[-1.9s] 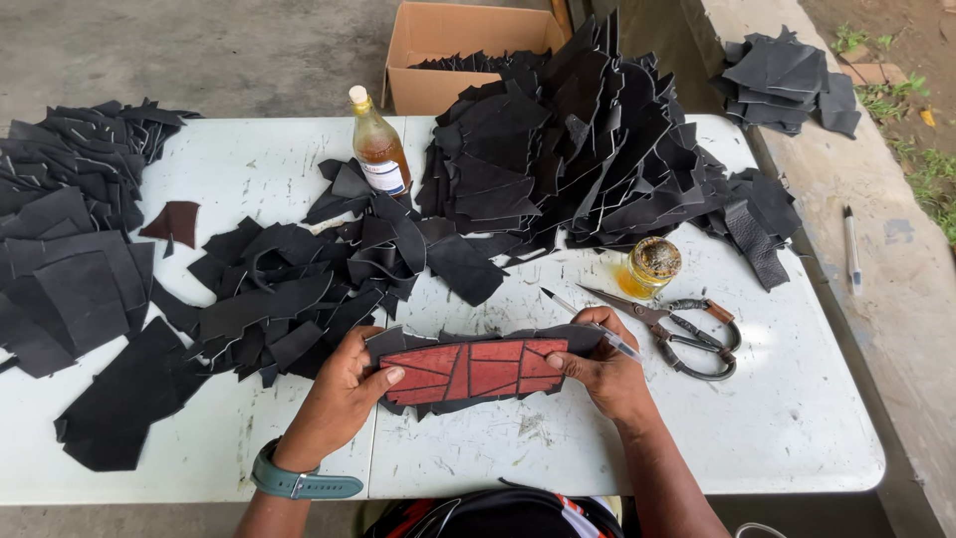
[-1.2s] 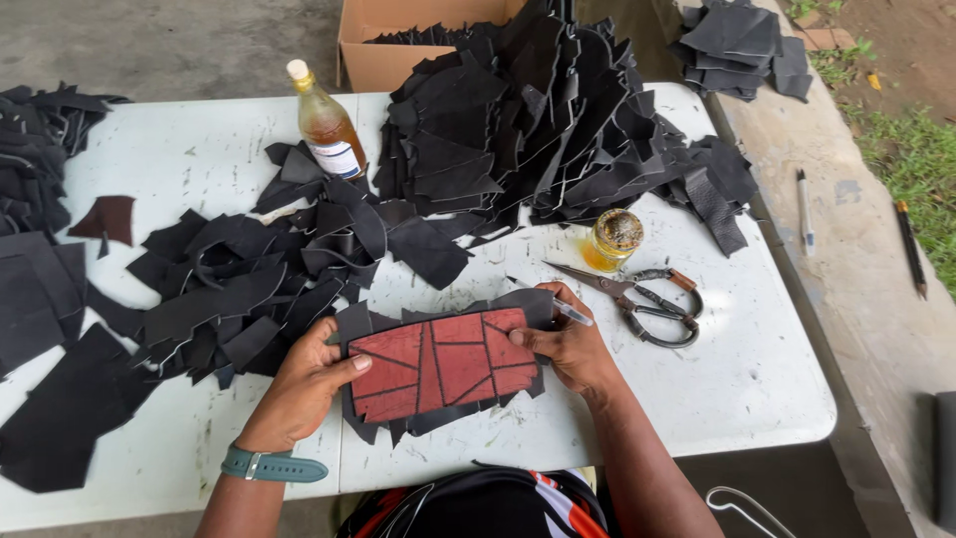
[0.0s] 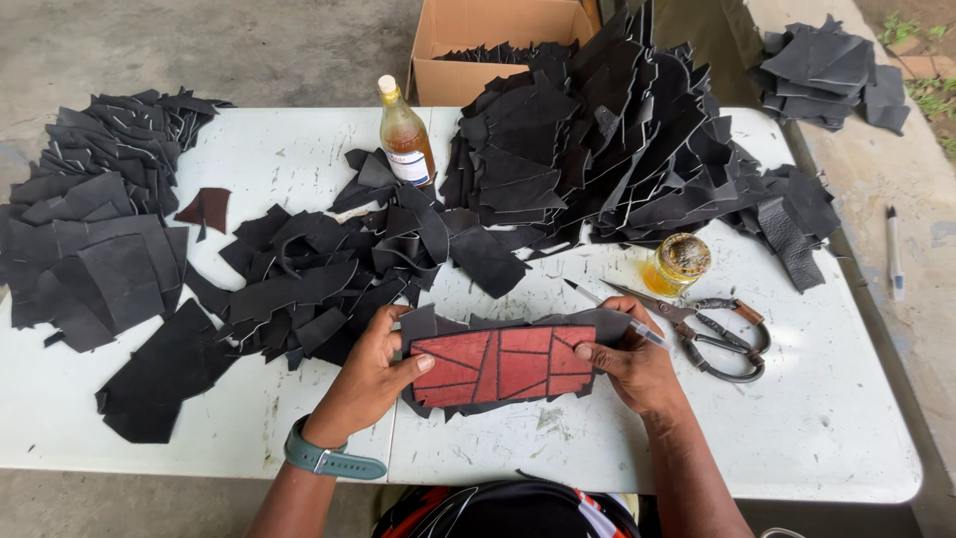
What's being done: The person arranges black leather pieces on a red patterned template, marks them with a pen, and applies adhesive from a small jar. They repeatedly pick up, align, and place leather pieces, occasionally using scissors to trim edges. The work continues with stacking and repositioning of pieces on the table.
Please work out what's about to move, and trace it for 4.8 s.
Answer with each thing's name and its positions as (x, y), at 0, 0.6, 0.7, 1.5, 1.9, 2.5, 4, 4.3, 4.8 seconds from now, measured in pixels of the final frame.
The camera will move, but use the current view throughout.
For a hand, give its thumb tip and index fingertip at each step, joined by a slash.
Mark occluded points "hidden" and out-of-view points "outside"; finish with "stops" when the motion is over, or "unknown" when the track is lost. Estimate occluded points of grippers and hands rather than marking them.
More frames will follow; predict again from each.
red patterned template: (502, 365) (495, 372) (496, 379) (499, 373) (472, 371) (504, 369) (489, 378) (483, 385) (485, 375)
black leather patchwork panel: (502, 360) (501, 360) (496, 377) (499, 373) (472, 368) (502, 370) (495, 377) stops
clear ballpoint pen: (617, 312) (620, 323) (615, 327) (614, 330) (639, 290) (411, 362) (422, 308) (452, 301) (564, 293)
left hand: (429, 358)/(423, 317) (423, 365)/(417, 326) (425, 367)/(420, 326) (435, 381)/(481, 336) (463, 411)/(488, 366) (533, 437)/(508, 396) (533, 440)/(512, 380) (532, 432)/(526, 370) (519, 408)/(526, 363)
right hand: (580, 347)/(599, 315) (580, 359)/(601, 328) (574, 358)/(593, 327) (576, 355)/(599, 312) (630, 295)/(603, 286) (400, 396)/(405, 384) (407, 349)/(415, 343) (435, 336)/(443, 330) (542, 318)/(544, 315)

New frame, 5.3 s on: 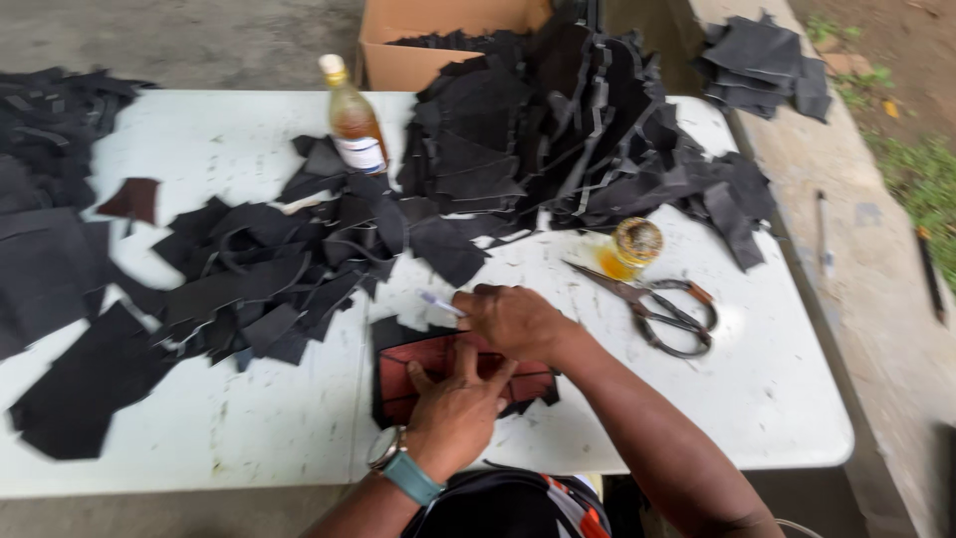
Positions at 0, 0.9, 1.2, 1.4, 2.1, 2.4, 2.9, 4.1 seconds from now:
clear ballpoint pen: (444, 305) (545, 276) (536, 280) (516, 283) (397, 294) (474, 285) (528, 277) (571, 340)
right hand: (459, 326)/(460, 308) (528, 303)/(533, 302) (525, 306)/(527, 302) (510, 309)/(513, 303) (385, 332)/(388, 326) (463, 315)/(464, 312) (517, 303)/(520, 300) (555, 346)/(552, 339)

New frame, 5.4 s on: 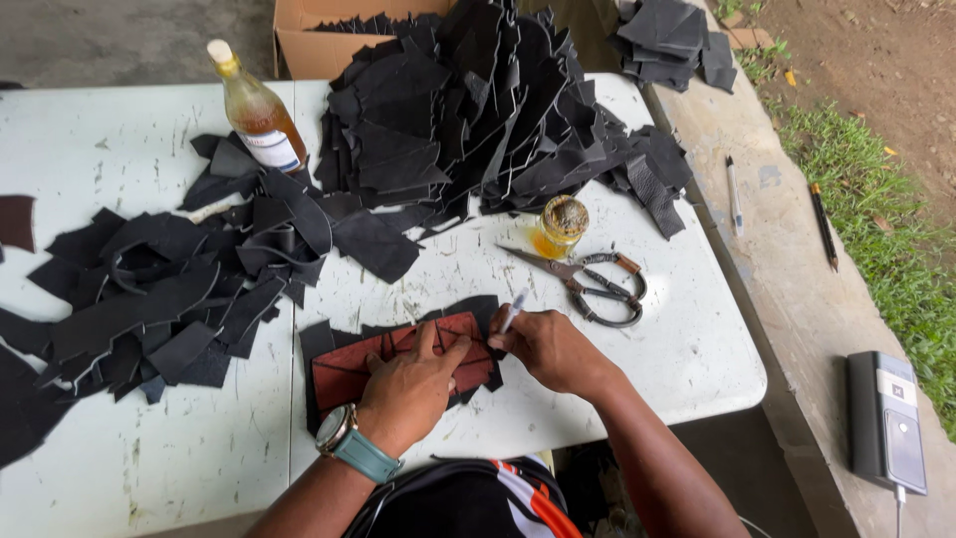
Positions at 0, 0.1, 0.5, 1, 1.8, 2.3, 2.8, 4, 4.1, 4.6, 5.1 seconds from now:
clear ballpoint pen: (509, 315) (492, 290) (513, 325) (515, 344) (504, 339) (503, 339) (513, 328) (507, 343) (513, 343) (492, 359) (508, 354)
right hand: (492, 336)/(495, 332) (483, 311)/(486, 310) (493, 342)/(497, 336) (496, 367)/(499, 360) (487, 363)/(493, 356) (487, 362)/(491, 353) (497, 350)/(500, 348) (492, 368)/(493, 360) (490, 369)/(491, 359) (466, 384)/(469, 377) (477, 378)/(478, 370)

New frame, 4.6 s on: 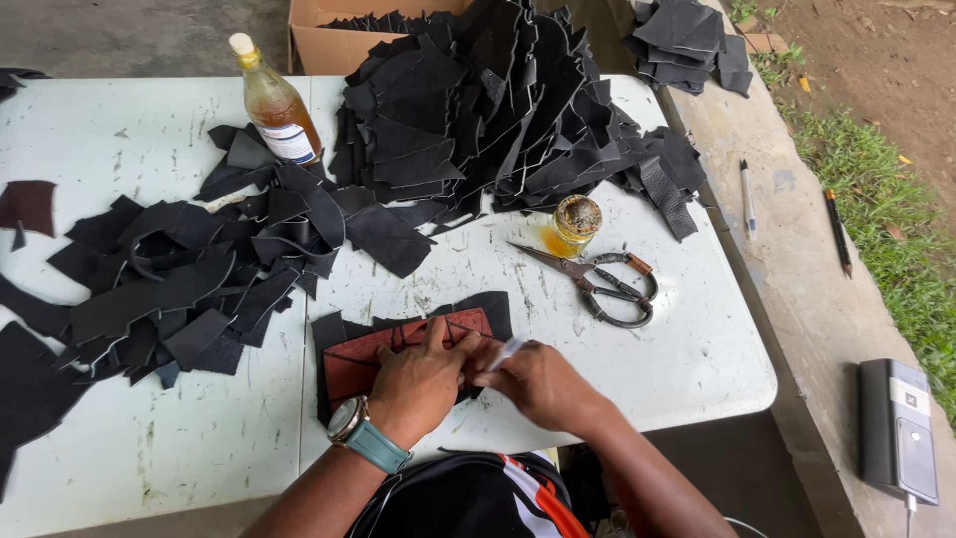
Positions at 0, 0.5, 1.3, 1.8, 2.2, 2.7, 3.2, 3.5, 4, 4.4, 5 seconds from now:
red patterned template: (409, 356) (409, 354) (409, 351) (421, 359) (430, 355) (423, 361) (428, 362) (422, 362) (399, 367) (439, 352) (433, 351)
black leather patchwork panel: (411, 353) (410, 351) (410, 349) (418, 362) (426, 359) (423, 363) (428, 362) (422, 362) (418, 363) (434, 358) (434, 354)
clear ballpoint pen: (502, 356) (518, 351) (494, 352) (430, 387) (448, 378) (436, 391) (406, 408) (466, 396) (443, 317) (335, 354) (335, 382)
left hand: (459, 373)/(469, 334) (461, 373)/(463, 338) (443, 362)/(457, 342) (408, 386)/(456, 349) (400, 379)/(441, 349) (375, 398)/(441, 351) (380, 380)/(443, 350) (374, 395)/(441, 351) (445, 403)/(446, 376) (473, 407)/(461, 371) (475, 411)/(459, 362)
right hand: (476, 380)/(478, 373) (487, 374)/(488, 367) (469, 378)/(468, 369) (403, 410)/(408, 404) (416, 404)/(420, 397) (391, 416)/(392, 408) (369, 428)/(369, 415) (431, 411)/(433, 400) (420, 343)/(418, 339) (317, 385)/(325, 375) (331, 413)/(338, 407)

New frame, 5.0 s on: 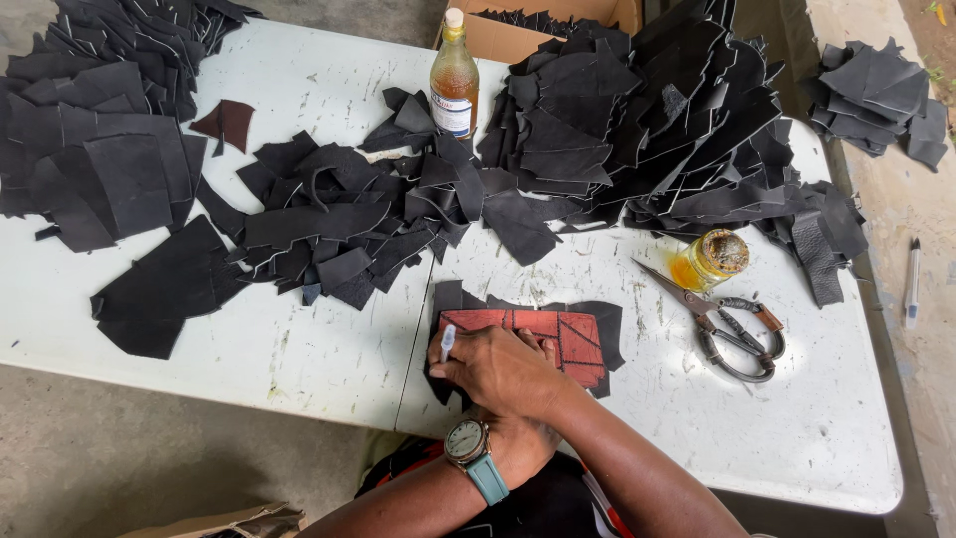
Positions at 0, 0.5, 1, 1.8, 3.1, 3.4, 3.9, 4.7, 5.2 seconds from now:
red patterned template: (526, 341) (526, 338) (526, 340) (502, 352) (515, 360) (518, 360) (736, 316) (833, 367) (833, 367)
black leather patchwork panel: (526, 344) (525, 341) (526, 343) (513, 354) (503, 363) (482, 363) (508, 340) (507, 340) (600, 146)
clear ballpoint pen: (445, 344) (448, 341) (449, 346) (468, 264) (601, 325) (596, 327) (927, 385) (601, 361) (707, 136)
left hand: (553, 409)/(550, 358) (553, 403)/(547, 355) (554, 410)/(551, 362) (543, 396)/(530, 371) (507, 383)/(494, 313) (440, 365)/(409, 323) (457, 320)/(463, 306) (479, 264)/(478, 231) (453, 353)/(448, 332)
right hand: (437, 372)/(442, 367) (438, 373)/(450, 367) (437, 378)/(444, 372) (445, 294)/(453, 296) (618, 358)/(613, 311) (604, 392)/(620, 340) (851, 367)/(860, 346) (596, 357)/(606, 347) (669, 169)/(714, 139)

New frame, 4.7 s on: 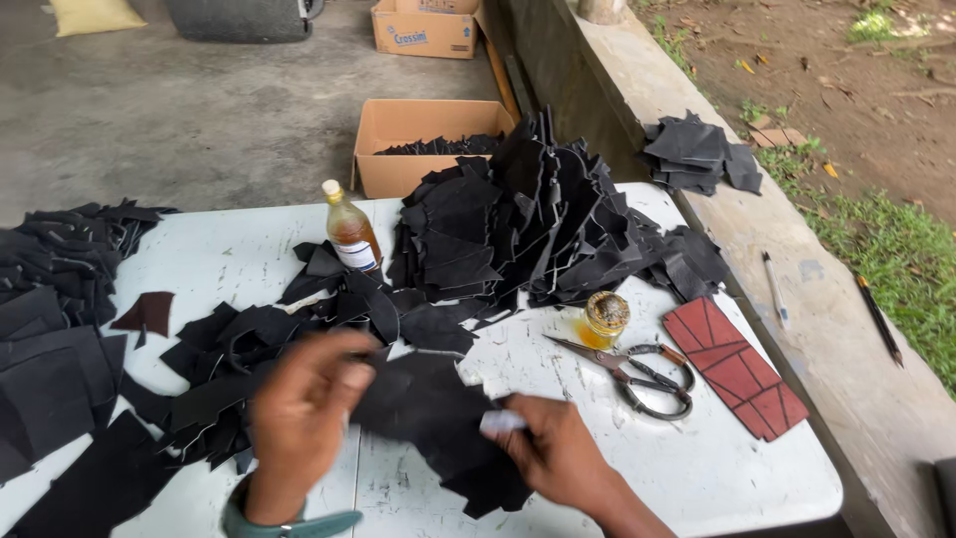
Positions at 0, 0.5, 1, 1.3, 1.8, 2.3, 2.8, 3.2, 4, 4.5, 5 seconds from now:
black leather patchwork panel: (439, 426) (474, 228) (457, 216) stops
clear ballpoint pen: (502, 423) (533, 208) (542, 400) (527, 403) (530, 411) (524, 406) (493, 407) (451, 347) (419, 361) (655, 313) (626, 291)
small glass jar of adhesive: (603, 320) (603, 320) (603, 320) (603, 320) (603, 320) (603, 320) (603, 320) (603, 320) (603, 320) (603, 320) (614, 355)
large black leather offcut: (97, 483) (97, 483) (97, 483) (97, 483) (97, 483) (87, 485) (209, 475) (215, 458) stops
heap of black leather scraps: (257, 366) (257, 366) (257, 366) (257, 366) (257, 366) (257, 366) (257, 366) (261, 375) (312, 366) (352, 347) (352, 347)
left hand: (350, 374)/(344, 345) (376, 458)/(371, 438) (462, 383)/(442, 344) (446, 357)/(443, 339) (446, 390)/(445, 380) (162, 468)/(127, 453) (234, 500)/(218, 475) (175, 381)/(152, 365) (310, 327)/(288, 302) (560, 347)/(540, 305) (619, 371)/(600, 335)
right hand: (495, 421)/(505, 408) (512, 241)/(541, 208) (544, 417)/(554, 393) (546, 417)/(538, 393) (548, 424)/(537, 399) (545, 417)/(531, 398) (523, 422)/(500, 391) (441, 359)/(431, 333) (416, 347)/(412, 314) (658, 331)/(664, 306) (601, 377)/(633, 324)

